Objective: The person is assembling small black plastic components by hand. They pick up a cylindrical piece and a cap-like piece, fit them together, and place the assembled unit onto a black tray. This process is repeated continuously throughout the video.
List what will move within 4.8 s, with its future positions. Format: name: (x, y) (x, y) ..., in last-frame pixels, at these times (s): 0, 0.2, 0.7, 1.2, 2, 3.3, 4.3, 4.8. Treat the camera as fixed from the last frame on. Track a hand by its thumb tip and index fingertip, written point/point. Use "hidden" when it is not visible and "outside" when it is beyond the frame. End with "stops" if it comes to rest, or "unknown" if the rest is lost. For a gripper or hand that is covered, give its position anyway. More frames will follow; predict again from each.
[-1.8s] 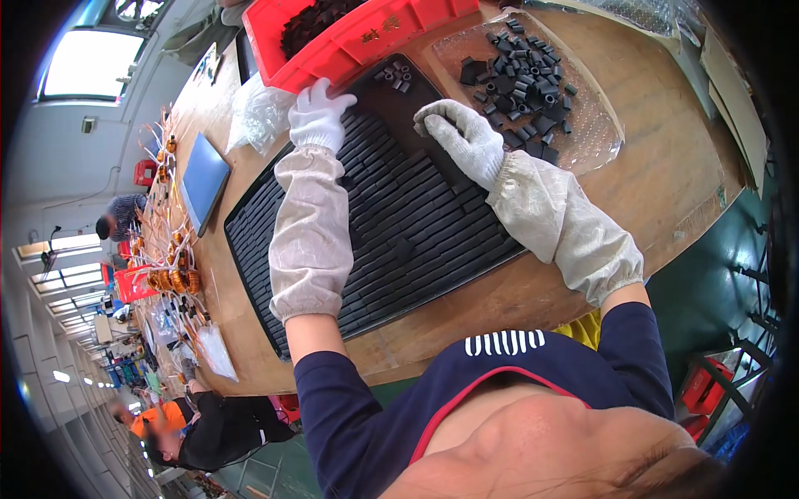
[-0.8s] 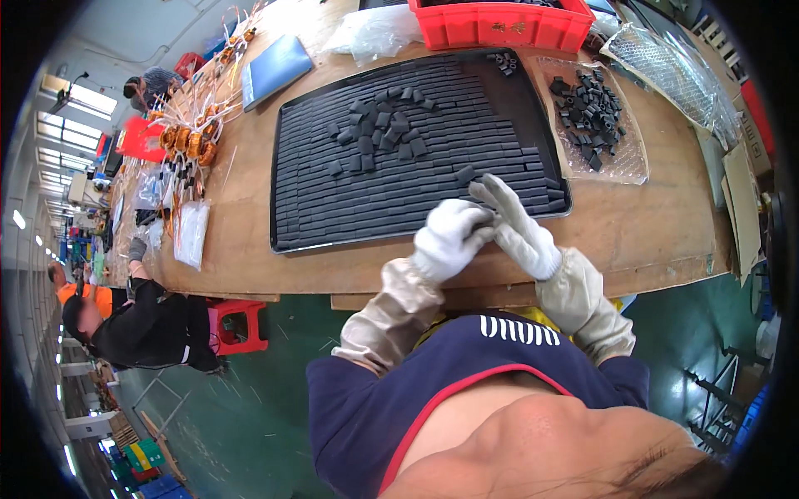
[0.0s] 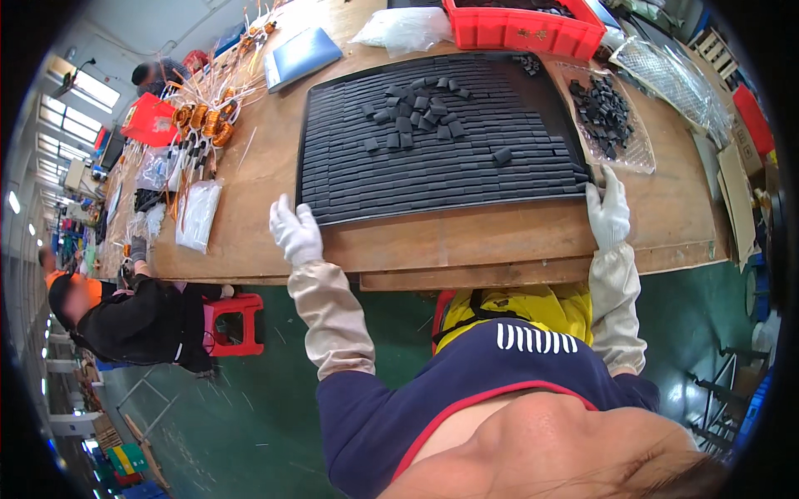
handful of flat black sleeves: hidden hidden hidden hidden hidden (482, 108) (512, 120) (510, 122)
small black tube: hidden hidden hidden hidden hidden (515, 81) (537, 97) (528, 102)
left hand: (301, 206)/(284, 197) (295, 207)/(287, 191) (287, 197)/(282, 197) (389, 154)/(357, 120) (434, 105)/(424, 94) (475, 84)/(492, 86) (528, 102)/(529, 107) (527, 104)/(526, 108)
right hand: (593, 186)/(604, 168) (591, 177)/(600, 158) (590, 178)/(593, 165) (614, 181)/(613, 171) (552, 82)/(544, 74) (524, 87)/(517, 79) (545, 100)/(537, 88) (538, 108)/(533, 97)

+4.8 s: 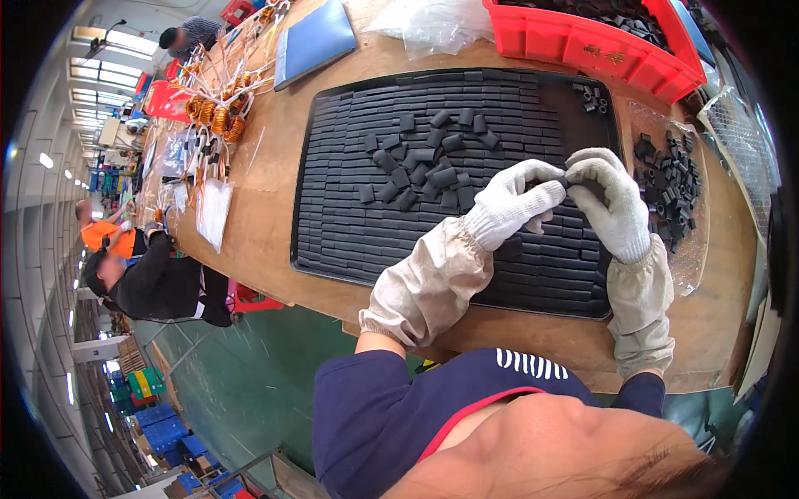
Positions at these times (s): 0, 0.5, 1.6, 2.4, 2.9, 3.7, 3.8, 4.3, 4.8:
handful of flat black sleeves: (532, 203) hidden (548, 240) (525, 228) (531, 218) hidden hidden hidden hidden
small black tube: (566, 181) (378, 83) hidden hidden hidden hidden hidden hidden hidden
small black tube: hidden hidden hidden hidden (595, 188) (552, 101) hidden hidden hidden
left hand: (561, 188)/(563, 182) (376, 86)/(372, 75) (576, 210)/(584, 210) (551, 186)/(563, 189) (561, 201)/(565, 196) (551, 110)/(544, 98) (547, 95)/(540, 82) (574, 105)/(559, 89) (568, 97)/(558, 94)
right hand: (577, 193)/(573, 178) (588, 182)/(584, 158) (598, 222)/(594, 205) (593, 111)/(585, 101) (602, 196)/(605, 178) (602, 247)/(608, 231) (601, 247)/(605, 235) (607, 251)/(614, 242) (603, 250)/(609, 241)

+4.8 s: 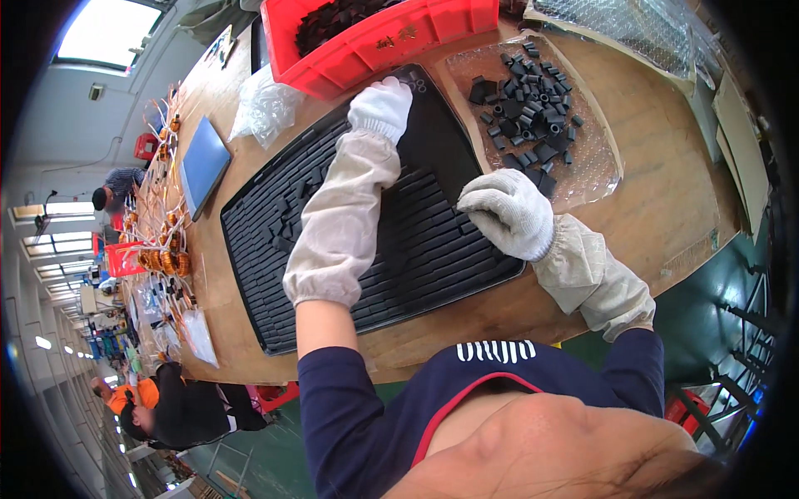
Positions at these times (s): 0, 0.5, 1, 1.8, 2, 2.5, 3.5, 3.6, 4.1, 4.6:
small black tube: hidden (377, 110) (377, 110) (436, 166) (467, 190) (480, 198) hidden hidden hidden hidden
flat black sleeve: hidden (456, 216) (440, 210) (429, 202) (451, 216) (471, 204) hidden hidden hidden hidden
left hand: (398, 95)/(390, 98) (450, 230)/(448, 212) (430, 222)/(441, 206) (420, 213)/(425, 199) (438, 227)/(451, 209) (463, 211)/(471, 197) (456, 204)/(451, 190) (451, 206)/(450, 193) (469, 223)/(487, 215) (463, 231)/(487, 217)
right hand: (476, 214)/(469, 206) (475, 222)/(458, 212) (453, 189)/(424, 184) (460, 168)/(436, 154) (485, 190)/(471, 170) (493, 206)/(490, 189) (543, 227)/(533, 204) (549, 221)/(537, 202) (562, 209)/(556, 198) (505, 242)/(502, 229)

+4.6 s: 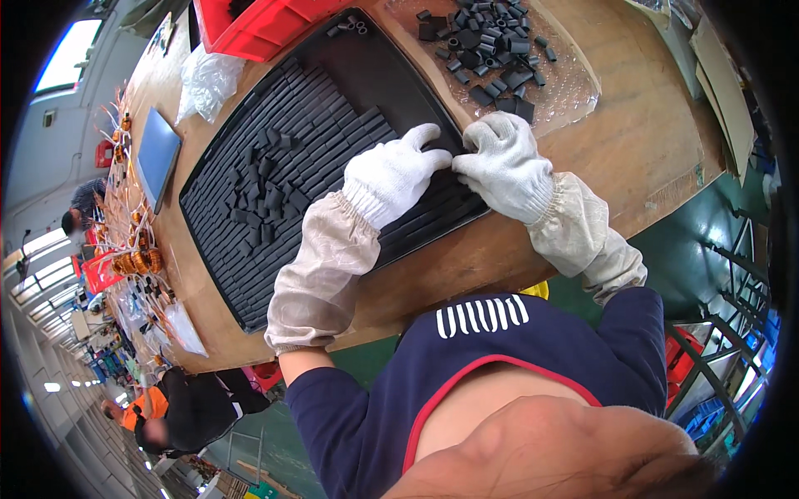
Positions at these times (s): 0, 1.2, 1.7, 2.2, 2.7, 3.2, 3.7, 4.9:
flat black sleeve: hidden (471, 131) (439, 118) (441, 113) (457, 126) (454, 123) hidden hidden
small black tube: hidden hidden hidden (493, 98) (467, 118) (461, 121) hidden hidden
left hand: (423, 172)/(447, 155) (454, 135)/(470, 130) (423, 119)/(437, 118) (429, 123)/(433, 111) (454, 134)/(456, 123) (453, 136)/(452, 125) (317, 60)/(309, 54) (304, 120)/(318, 110)
right hand: (471, 180)/(465, 166) (484, 127)/(473, 113) (497, 88)/(491, 76) (507, 99)/(501, 87) (486, 122)/(479, 103) (476, 123)/(463, 110) (476, 114)/(467, 98) (342, 145)/(317, 135)

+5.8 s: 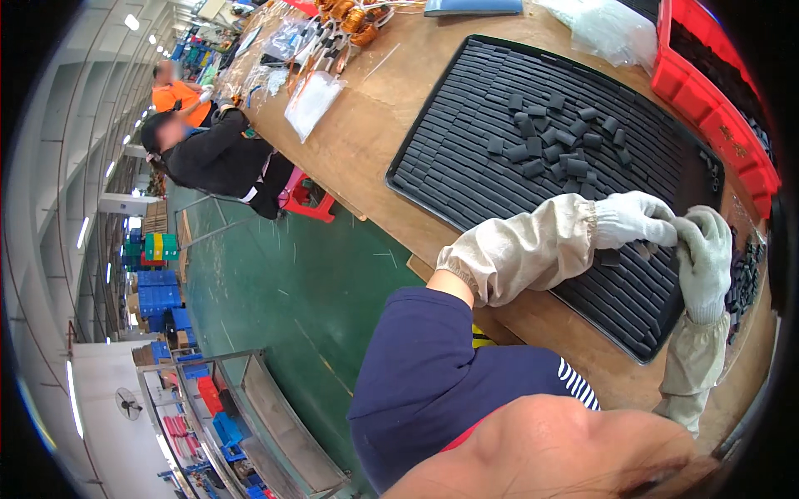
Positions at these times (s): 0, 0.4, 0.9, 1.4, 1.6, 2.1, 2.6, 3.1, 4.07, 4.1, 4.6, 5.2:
handful of flat black sleeves: (649, 237) (641, 226) (644, 221) (644, 220) (644, 220) (644, 218) (648, 226) (637, 196) (644, 215) (646, 215) (645, 223) (646, 216)
left hand: (672, 237)/(669, 237) (669, 213)/(667, 220) (669, 211)/(671, 208) (670, 218)/(669, 209) (669, 220)/(667, 214) (665, 202)/(667, 207) (658, 214)/(673, 203) (640, 154)/(660, 184) (663, 183)/(669, 201) (666, 185)/(671, 204) (673, 207)/(670, 216) (670, 195)/(672, 209)
right hand: (686, 245)/(682, 221) (733, 204)/(737, 200) (720, 189)/(726, 178) (696, 222)/(701, 208) (691, 222)/(692, 210) (681, 210)/(678, 191) (690, 144)/(690, 129) (676, 172)/(673, 155) (686, 203)/(679, 193) (688, 204)/(681, 195) (687, 213)/(680, 199) (719, 199)/(723, 178)

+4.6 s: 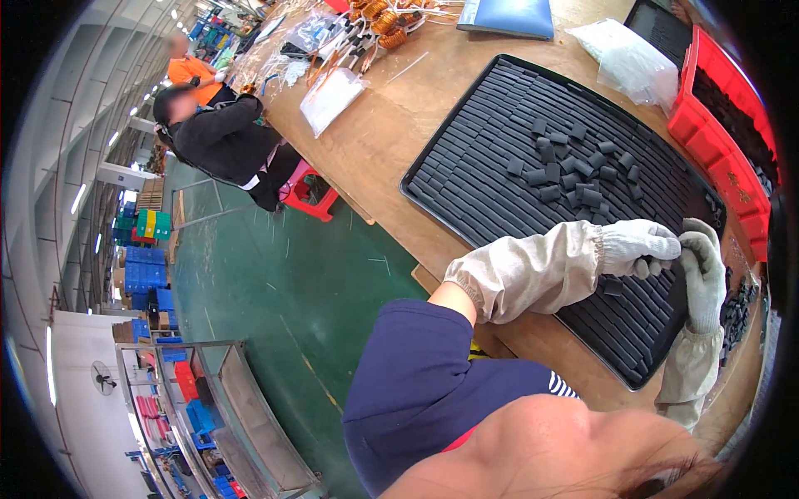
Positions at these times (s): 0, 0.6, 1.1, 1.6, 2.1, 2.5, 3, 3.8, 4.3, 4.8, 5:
handful of flat black sleeves: (649, 259) (650, 253) (643, 254) (646, 258) (649, 262) (649, 257) (650, 251) (646, 228) (650, 238) (655, 250) (655, 253)
small black tube: hidden hidden hidden (687, 253) (680, 249) (670, 253) hidden hidden hidden hidden hidden
left hand: (678, 248)/(672, 256) (676, 237)/(675, 249) (669, 240)/(673, 247) (676, 259)/(674, 259) (673, 249)/(672, 253) (669, 255)/(666, 260) (657, 250)/(669, 236) (648, 196)/(663, 220) (672, 236)/(672, 249) stops
right hand: (688, 254)/(683, 241) (717, 244)/(724, 225) (712, 230)/(723, 224) (690, 258)/(693, 247) (686, 263)/(691, 251) (672, 266)/(677, 248) (693, 183)/(696, 173) (657, 249)/(659, 237) (686, 249)/(685, 236) (709, 228)/(710, 216) (721, 228)/(728, 204)

